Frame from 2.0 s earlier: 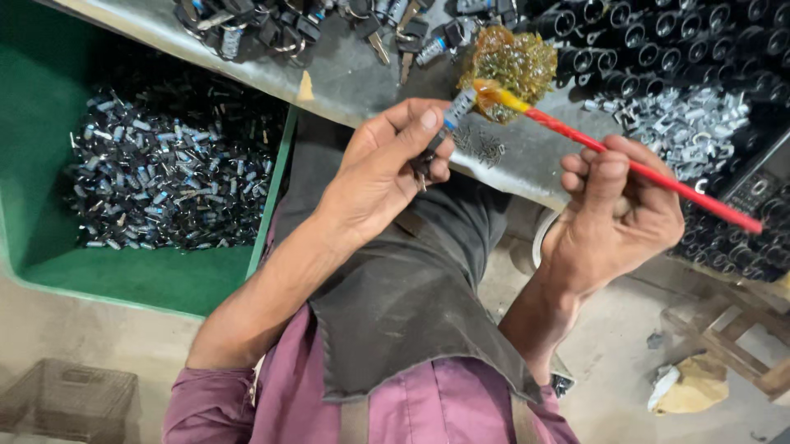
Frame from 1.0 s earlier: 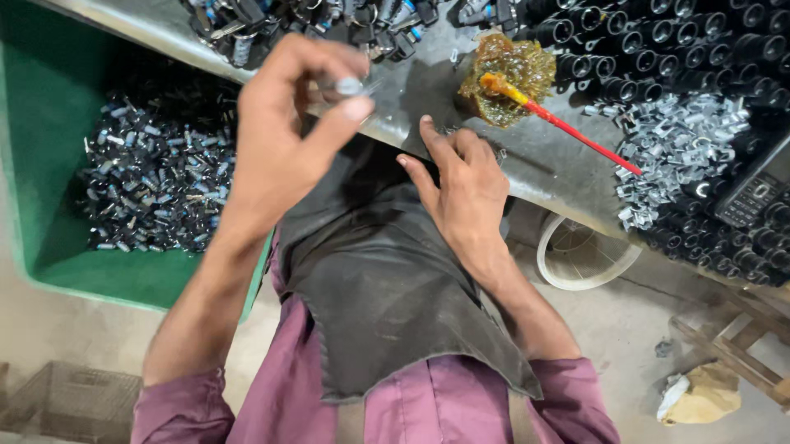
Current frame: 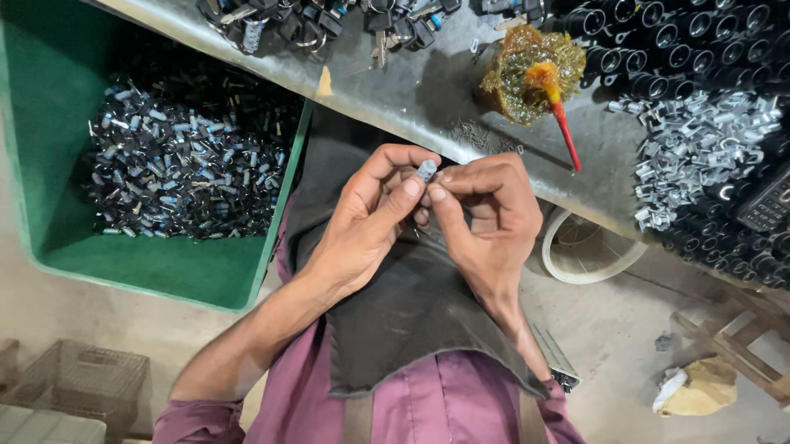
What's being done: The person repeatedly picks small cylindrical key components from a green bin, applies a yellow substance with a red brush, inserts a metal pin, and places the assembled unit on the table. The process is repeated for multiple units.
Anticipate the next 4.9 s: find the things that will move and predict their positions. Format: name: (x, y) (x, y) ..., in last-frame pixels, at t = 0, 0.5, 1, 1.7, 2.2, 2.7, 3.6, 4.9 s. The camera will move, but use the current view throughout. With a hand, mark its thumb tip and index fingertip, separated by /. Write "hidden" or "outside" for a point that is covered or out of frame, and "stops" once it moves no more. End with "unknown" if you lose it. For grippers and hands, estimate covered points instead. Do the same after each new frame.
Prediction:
red-handled brush: (559, 116) (559, 116) (559, 116) (667, 181) (655, 130) (628, 117) (628, 117) (673, 148)
lock cylinder with key: (423, 173) (433, 186) (443, 213) (476, 134) hidden hidden hidden hidden
lock cylinder with key: hidden hidden hidden hidden hidden hidden (449, 155) (473, 107)
left hand: (415, 183)/(429, 164) (427, 191)/(446, 180) (433, 214)/(462, 200) (454, 131)/(470, 129) (313, 228)/(302, 209) (422, 27)/outside (440, 165)/(450, 145) (449, 104)/(468, 98)
right hand: (436, 189)/(453, 188) (445, 203)/(462, 203) (495, 239)/(524, 180) (676, 178)/(670, 175) (645, 134)/(629, 124) (447, 168)/(456, 138) (495, 181)/(505, 179) (674, 150)/(673, 137)

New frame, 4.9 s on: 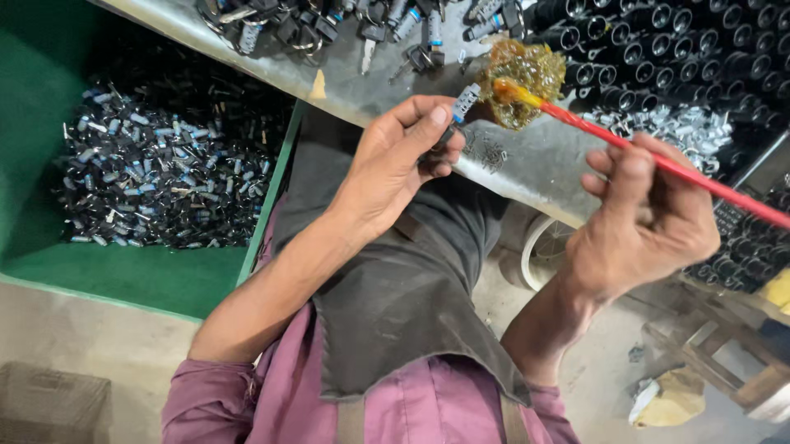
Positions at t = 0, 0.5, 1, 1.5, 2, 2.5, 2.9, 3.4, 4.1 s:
red-handled brush: (642, 153) (622, 144) (544, 125) (544, 125) (544, 125) (544, 125) (596, 142) (624, 194) (543, 132)
lock cylinder with key: hidden hidden hidden (419, 183) (428, 189) (429, 214) (434, 173) (468, 143) hidden
left hand: (437, 110)/(454, 106) (372, 185)/(359, 167) unknown
right hand: (643, 156)/(642, 145) (602, 150)/(579, 144) (444, 173)/(453, 147) (439, 195)/(452, 190) (436, 200)/(452, 200) (444, 224)/(472, 194) (618, 151)/(603, 133) (628, 196)/(626, 186) (450, 179)/(456, 156)

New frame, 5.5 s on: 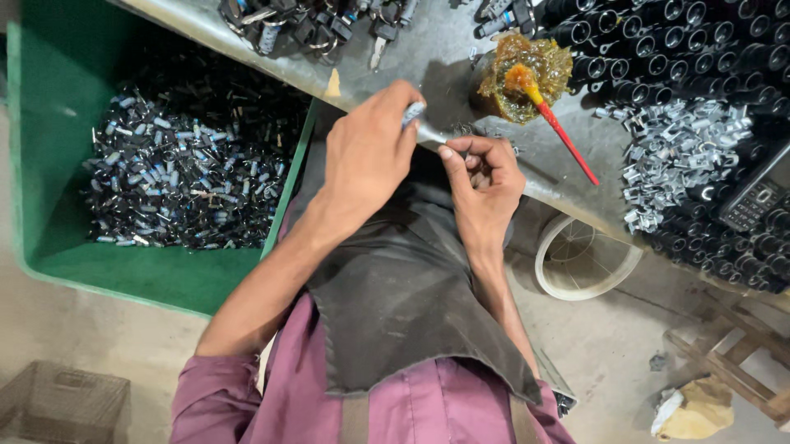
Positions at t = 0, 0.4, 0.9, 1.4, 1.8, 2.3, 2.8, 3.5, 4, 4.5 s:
lock cylinder with key: (411, 115) (416, 135) (421, 117) (420, 158) (424, 165) (437, 175) (433, 167) (434, 172) (281, 217) hidden
left hand: (423, 122)/(420, 106) (449, 134)/(435, 138) (433, 115)/(425, 104) (413, 156)/(445, 149) (417, 174)/(434, 153) (431, 182)/(448, 168) (417, 176)/(427, 160) (411, 184)/(423, 170) (296, 203)/(298, 187) outside
right hand: (444, 151)/(454, 147) (438, 152)/(448, 147) (449, 147)/(459, 143) (439, 177)/(452, 173) (436, 186)/(450, 183) (448, 186)/(463, 185) (470, 188)/(464, 168) (458, 196)/(455, 169) (431, 184)/(434, 152) (405, 142)/(417, 134)

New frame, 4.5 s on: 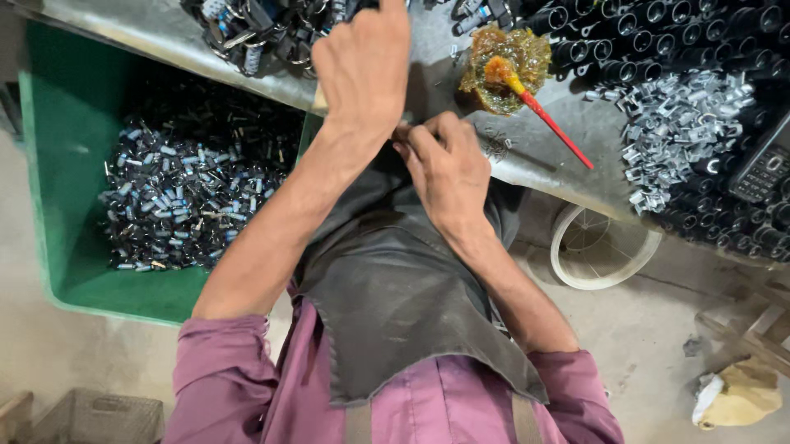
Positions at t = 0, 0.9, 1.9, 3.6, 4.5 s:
red-handled brush: (541, 113) (541, 113) (621, 130) (560, 108) (560, 108)
lock cylinder with key: hidden (425, 177) (442, 151) hidden hidden
left hand: outside (411, 189)/(427, 173) (419, 159)/(429, 144) (507, 33)/(527, 8) (417, 83)/(417, 64)
right hand: (399, 145)/(410, 136) (434, 193)/(447, 185) (630, 129)/(617, 116) (418, 154)/(422, 144) (478, 194)/(480, 208)

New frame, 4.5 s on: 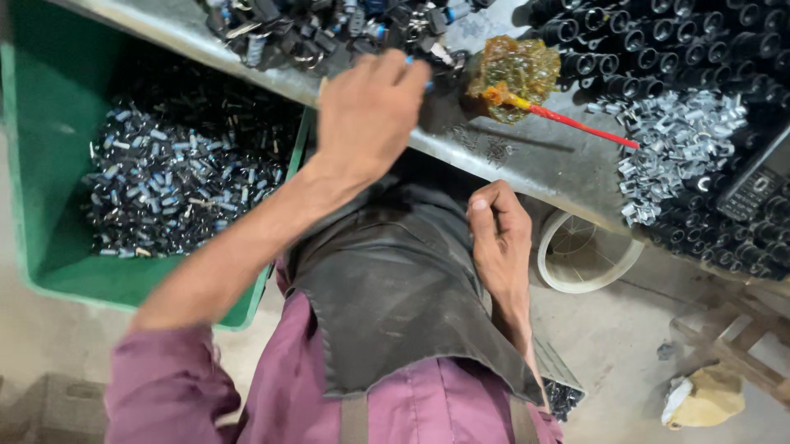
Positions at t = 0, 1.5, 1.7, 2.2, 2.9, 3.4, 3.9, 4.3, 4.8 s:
red-handled brush: (562, 118) (618, 138) (614, 161) (583, 112) (583, 112) (583, 112) (583, 112) (583, 112) (604, 124)
lock cylinder with key: hidden (453, 136) (463, 130) (298, 220) hidden hidden hidden hidden hidden
lock cylinder with key: hidden hidden hidden hidden (346, 68) (401, 155) (429, 184) (435, 189) (431, 174)
left hand: (422, 84)/(423, 65) (439, 138)/(453, 128) (436, 131)/(456, 129) (329, 206)/(337, 185) (358, 68)/(349, 62) (396, 159)/(412, 149) (423, 198)/(415, 179) (425, 201)/(419, 187) (424, 187)/(419, 171)
right hand: (475, 198)/(476, 212) (635, 154)/(632, 146) (660, 165)/(646, 158) (481, 173)/(478, 156) (423, 146)/(438, 109) (429, 174)/(436, 162) (440, 193)/(458, 189) (440, 199)/(460, 193) (634, 130)/(620, 106)

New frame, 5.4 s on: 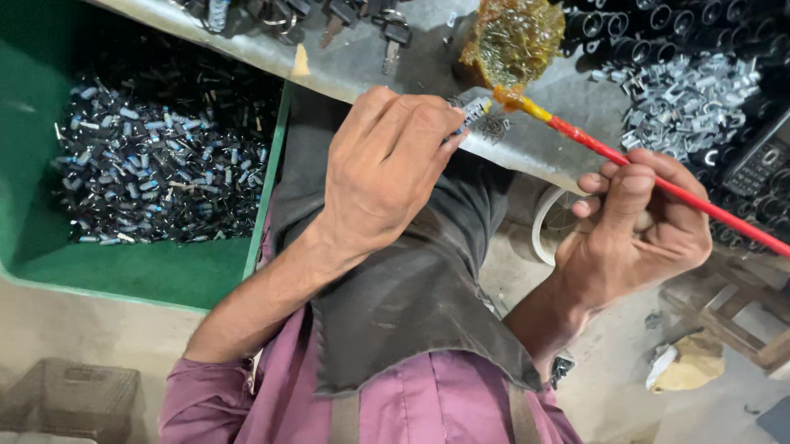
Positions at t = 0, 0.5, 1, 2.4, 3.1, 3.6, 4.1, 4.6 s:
red-handled brush: (642, 174) (564, 90) (564, 90) (564, 90) (577, 70) (647, 124) (649, 139) (557, 107)
lock cylinder with key: hidden hidden hidden (438, 178) (450, 135) (462, 108) (461, 113) hidden
left hand: (443, 136)/(449, 117) (232, 194)/(233, 177) unknown
right hand: (650, 167)/(639, 161) (426, 143)/(433, 104) (429, 148)/(437, 144) (444, 190)/(477, 173) (637, 104)/(584, 76) (680, 128)/(670, 121) (646, 138)/(641, 130) (475, 152)/(472, 133)

